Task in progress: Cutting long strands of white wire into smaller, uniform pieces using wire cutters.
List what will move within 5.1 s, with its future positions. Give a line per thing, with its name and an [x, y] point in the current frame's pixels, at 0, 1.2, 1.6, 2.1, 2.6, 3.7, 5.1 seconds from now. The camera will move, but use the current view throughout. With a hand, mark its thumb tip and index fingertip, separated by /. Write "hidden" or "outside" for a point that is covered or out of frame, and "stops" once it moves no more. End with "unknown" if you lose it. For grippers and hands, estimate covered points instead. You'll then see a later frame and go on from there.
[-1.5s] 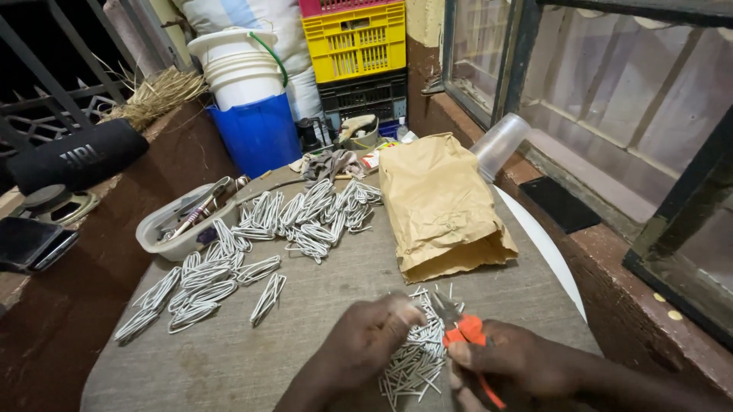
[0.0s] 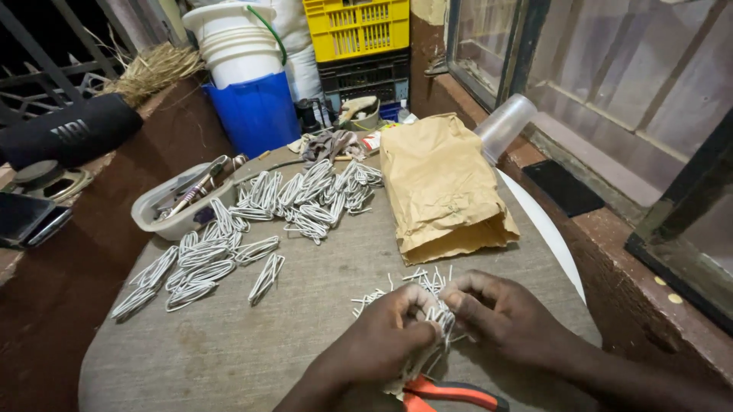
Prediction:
long white wire strand: [438, 323] [454, 308] [460, 342] [439, 300] [444, 304] [447, 295] [432, 285]
left hand: [431, 330]/[435, 324] [411, 302]/[411, 298] [457, 363]/[417, 340] [436, 312]/[401, 303] [439, 318]/[425, 301] [439, 303]/[418, 307] [426, 291]/[438, 299]
right hand: [447, 301]/[441, 314] [482, 263]/[476, 283] [478, 259]/[485, 285] [491, 239]/[485, 272] [484, 250]/[473, 274] [482, 256]/[470, 279] [461, 282]/[473, 289]

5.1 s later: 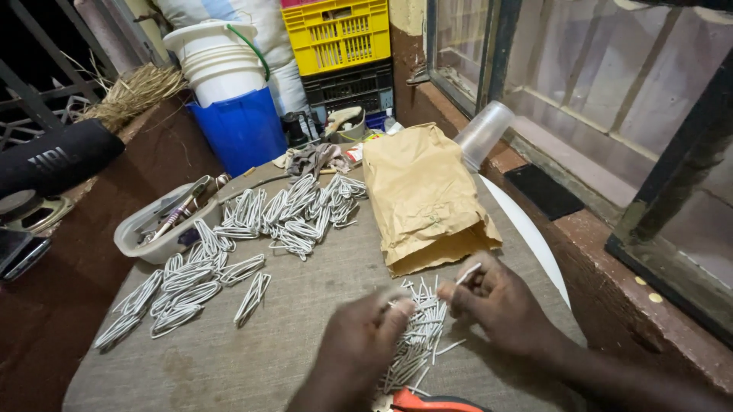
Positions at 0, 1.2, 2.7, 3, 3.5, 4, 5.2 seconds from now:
long white wire strand: [415, 299] [427, 328] [422, 293] [424, 303] [419, 303] [385, 280] [372, 258]
left hand: [409, 305]/[421, 312] [358, 287]/[367, 277] [399, 311]/[387, 308] [418, 321]/[383, 319] [425, 312]/[385, 323] [336, 274]/[332, 238] [339, 272]/[348, 255]
right hand: [443, 294]/[456, 300] [487, 252]/[466, 269] [498, 231]/[505, 201] [446, 299]/[474, 276] [443, 308]/[492, 291] [446, 291]/[484, 309] [443, 310]/[464, 315]

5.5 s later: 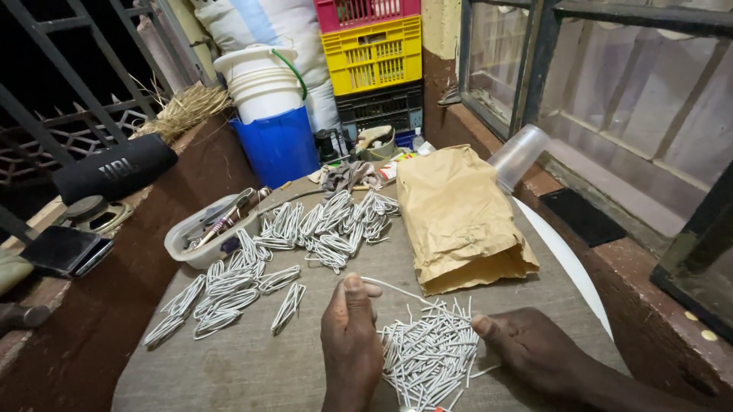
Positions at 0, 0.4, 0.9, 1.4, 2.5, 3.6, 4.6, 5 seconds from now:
long white wire strand: [395, 288] [422, 287] [421, 284] [448, 350] [429, 261] [422, 307] [394, 338] [350, 340]
left hand: [350, 279]/[381, 300] [370, 288]/[407, 308] [382, 295]/[399, 330] [456, 365]/[447, 403] [387, 304]/[410, 324] [397, 304]/[415, 309] [400, 349]/[383, 348] [331, 353]/[321, 351]
right hand: [474, 320]/[513, 353] [502, 298]/[532, 311] [499, 301]/[525, 327] [471, 357]/[479, 355] [477, 333]/[463, 331] [480, 328]/[458, 313] [459, 354]/[439, 333] [443, 330]/[456, 349]

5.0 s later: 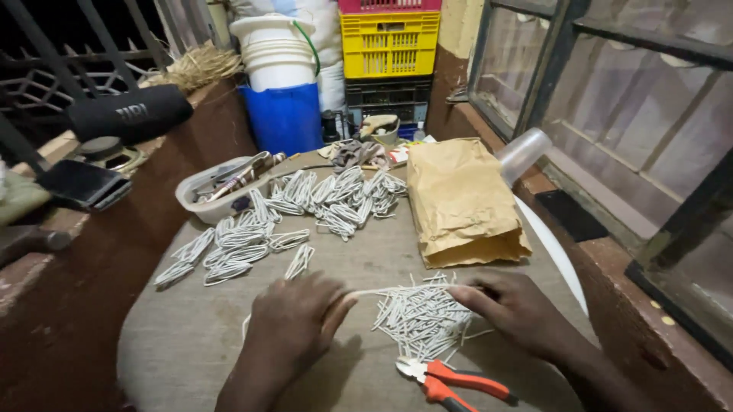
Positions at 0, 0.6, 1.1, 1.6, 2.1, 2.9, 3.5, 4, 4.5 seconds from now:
orange-handled wire cutters: [440, 380] [440, 380] [440, 380] [440, 380] [439, 387] [440, 345] [446, 351] [446, 351] [453, 359]
long white wire strand: [369, 292] [379, 364] [366, 365] [370, 373] [315, 385] [294, 392] [302, 407] stops
left hand: [352, 301]/[341, 299] [369, 380]/[370, 371] [350, 375]/[337, 389] [405, 385]/[400, 349] [369, 381]/[370, 374] [388, 386]/[373, 388] [401, 403]/[391, 394] [401, 398]/[387, 396] [394, 389]/[380, 393]
right hand: [453, 290]/[461, 309] [471, 321]/[451, 314] [476, 331]/[442, 343] [445, 343]/[430, 352] outside/[460, 378] [444, 381]/[430, 361] [406, 398]/[423, 390] [407, 394]/[425, 402] [460, 394]/[474, 362]

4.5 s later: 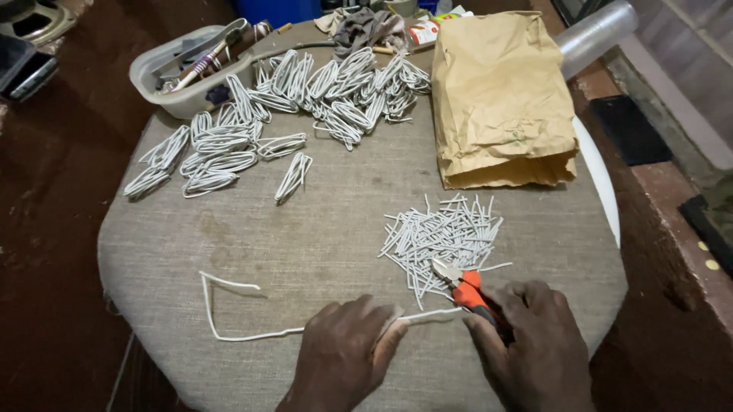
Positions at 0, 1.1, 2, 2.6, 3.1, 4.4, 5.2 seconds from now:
orange-handled wire cutters: [468, 291] [562, 269] [557, 269] [505, 283] [474, 269] [473, 262] [478, 255]
long white wire strand: [301, 330] [338, 249] [330, 263] [318, 263] [316, 266] [306, 281] [307, 272]
left hand: [404, 323]/[388, 325] [442, 250]/[440, 238] [445, 251]/[432, 258] [434, 237]/[427, 240] [439, 243]/[428, 245] [442, 243]/[438, 241] [423, 243]/[441, 223]
right hand: [470, 323]/[489, 292] [584, 270]/[578, 305] [536, 298]/[562, 315] [500, 310]/[469, 315] [462, 296]/[477, 307] [452, 287]/[447, 240] [458, 267]/[461, 255]

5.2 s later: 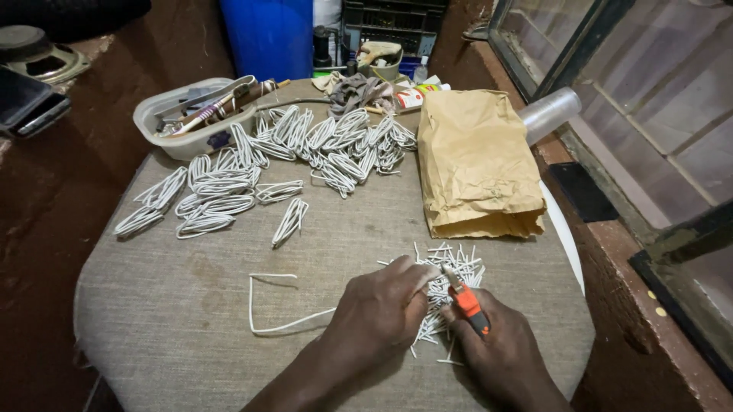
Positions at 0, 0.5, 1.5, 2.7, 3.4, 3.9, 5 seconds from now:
orange-handled wire cutters: [467, 302] [466, 303] [456, 300] [471, 311] [453, 299] [469, 297] [473, 310]
long white wire strand: [309, 318] [306, 310] [301, 329] [316, 308] [301, 317] [301, 289] [359, 262]
left hand: [421, 291]/[436, 273] [408, 291]/[427, 269] [423, 282]/[410, 295] [422, 281]/[428, 255] [422, 286]/[416, 287] [425, 283]/[419, 282] [421, 282]/[411, 307]
right hand: [449, 314]/[449, 302] [452, 321]/[445, 327] [441, 319]/[449, 313] [462, 329]/[458, 301] [443, 315]/[446, 292] [448, 306]/[446, 285] [471, 333]/[464, 299]

